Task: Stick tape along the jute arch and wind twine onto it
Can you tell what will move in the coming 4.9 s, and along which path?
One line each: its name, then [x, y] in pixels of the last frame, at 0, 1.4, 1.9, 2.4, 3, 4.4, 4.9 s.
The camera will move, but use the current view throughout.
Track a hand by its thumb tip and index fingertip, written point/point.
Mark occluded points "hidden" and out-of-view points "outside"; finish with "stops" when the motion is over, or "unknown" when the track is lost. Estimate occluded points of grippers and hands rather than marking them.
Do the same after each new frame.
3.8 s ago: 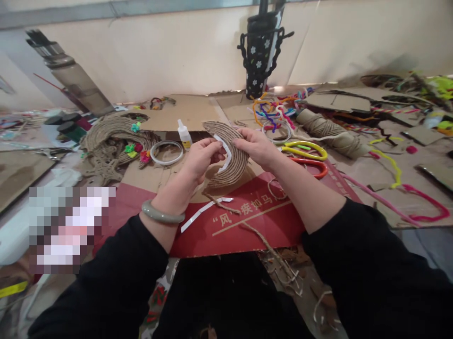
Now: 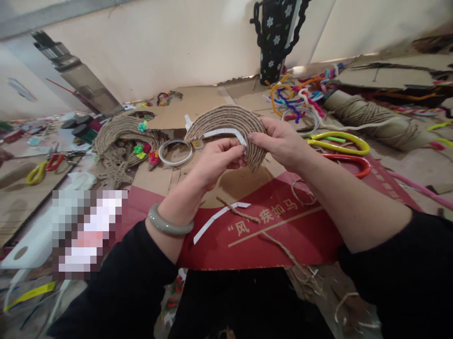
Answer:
crescent-shaped jute arch with white tape: [236, 120] [224, 113] [223, 113] [227, 113] [224, 102] [239, 122] [243, 122]
left hand: [249, 146]/[243, 153] [243, 143]/[239, 147] [241, 141]/[238, 147] [243, 141]/[243, 147] [251, 145]/[245, 150] [245, 142]/[240, 149] [243, 141]/[237, 145]
right hand: [245, 138]/[246, 138] [238, 149]/[244, 133] [238, 153]/[241, 133] [243, 137]/[248, 130] [240, 133]/[249, 138] [242, 145]/[246, 142] [239, 147]/[244, 146]

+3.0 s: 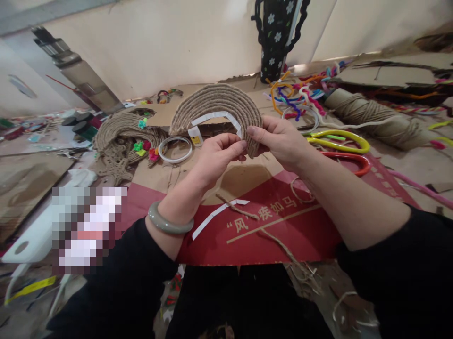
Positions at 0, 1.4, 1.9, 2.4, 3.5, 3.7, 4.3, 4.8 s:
crescent-shaped jute arch with white tape: [224, 99] [239, 119] [243, 119] [246, 113] stops
left hand: [251, 142]/[245, 148] [245, 140]/[240, 146] [242, 138]/[237, 142] [237, 139]/[235, 141] stops
right hand: [239, 130]/[249, 136] [242, 142]/[245, 139] [238, 144]/[244, 143] [243, 141]/[245, 139] [244, 144]/[244, 140] stops

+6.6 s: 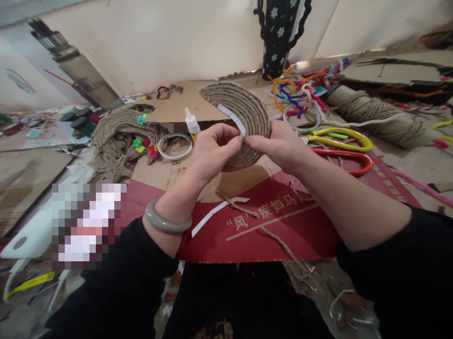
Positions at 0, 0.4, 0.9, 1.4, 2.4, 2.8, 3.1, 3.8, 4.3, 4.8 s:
crescent-shaped jute arch with white tape: [253, 114] [253, 115] [253, 116] [251, 117] [254, 113] [253, 114] [251, 116] [256, 110] [268, 97] [271, 95]
right hand: [244, 142]/[248, 141] [246, 142]/[251, 142] [245, 139]/[248, 137] [242, 141]/[246, 137] [244, 145]/[246, 136] [243, 139]/[242, 134] [243, 132]/[249, 134] [248, 124]/[252, 124] [257, 109]/[260, 113] [260, 106]/[261, 110]

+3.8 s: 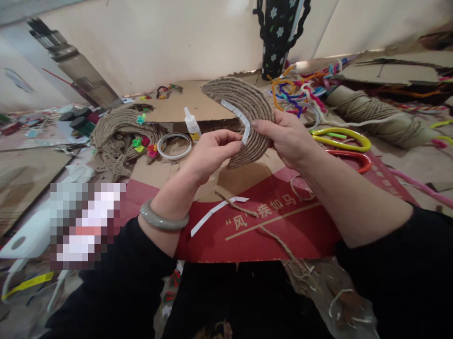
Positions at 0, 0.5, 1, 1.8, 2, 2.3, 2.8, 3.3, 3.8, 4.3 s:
crescent-shaped jute arch with white tape: [256, 109] [267, 96] [270, 94] [271, 93] [274, 91] [278, 87] [283, 84] [284, 83] [246, 121] [249, 130]
left hand: [245, 145]/[245, 143] [246, 140]/[246, 144] [245, 139]/[243, 143] [247, 138]/[242, 144] [248, 133]/[244, 143] [247, 135]/[241, 146] [252, 135]/[242, 149] [252, 129]/[246, 149] [249, 131]/[239, 140] [231, 113]/[225, 130]
right hand: [247, 123]/[251, 124] [256, 109]/[260, 112] [259, 106]/[260, 110] [258, 105]/[261, 109] [261, 102]/[264, 106] [265, 100]/[269, 104] [269, 94]/[273, 98] [268, 98]/[271, 101] [240, 137]/[245, 134] [245, 133]/[246, 135]

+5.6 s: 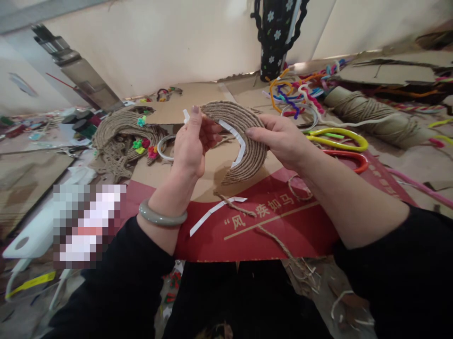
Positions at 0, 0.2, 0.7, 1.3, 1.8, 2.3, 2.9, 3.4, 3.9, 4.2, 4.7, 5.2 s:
crescent-shaped jute arch with white tape: [248, 130] [249, 128] [246, 128] [249, 117] [247, 119] [245, 118] [245, 117] [244, 119] [246, 115] [245, 117] [242, 121] [244, 117]
left hand: [197, 99]/[211, 124] [225, 111]/[228, 135] [244, 129]/[236, 139] [239, 137]/[234, 140] [236, 139]/[234, 143] [233, 141]/[234, 142] [234, 138]/[231, 141] [233, 140]/[235, 142] [234, 137]/[234, 138] [233, 139]/[234, 142] [230, 141]/[233, 143] [229, 140]/[231, 142]
right hand: [243, 134]/[247, 135] [242, 132]/[245, 133] [235, 144]/[240, 143] [237, 134]/[241, 137] [236, 143]/[241, 142] stops

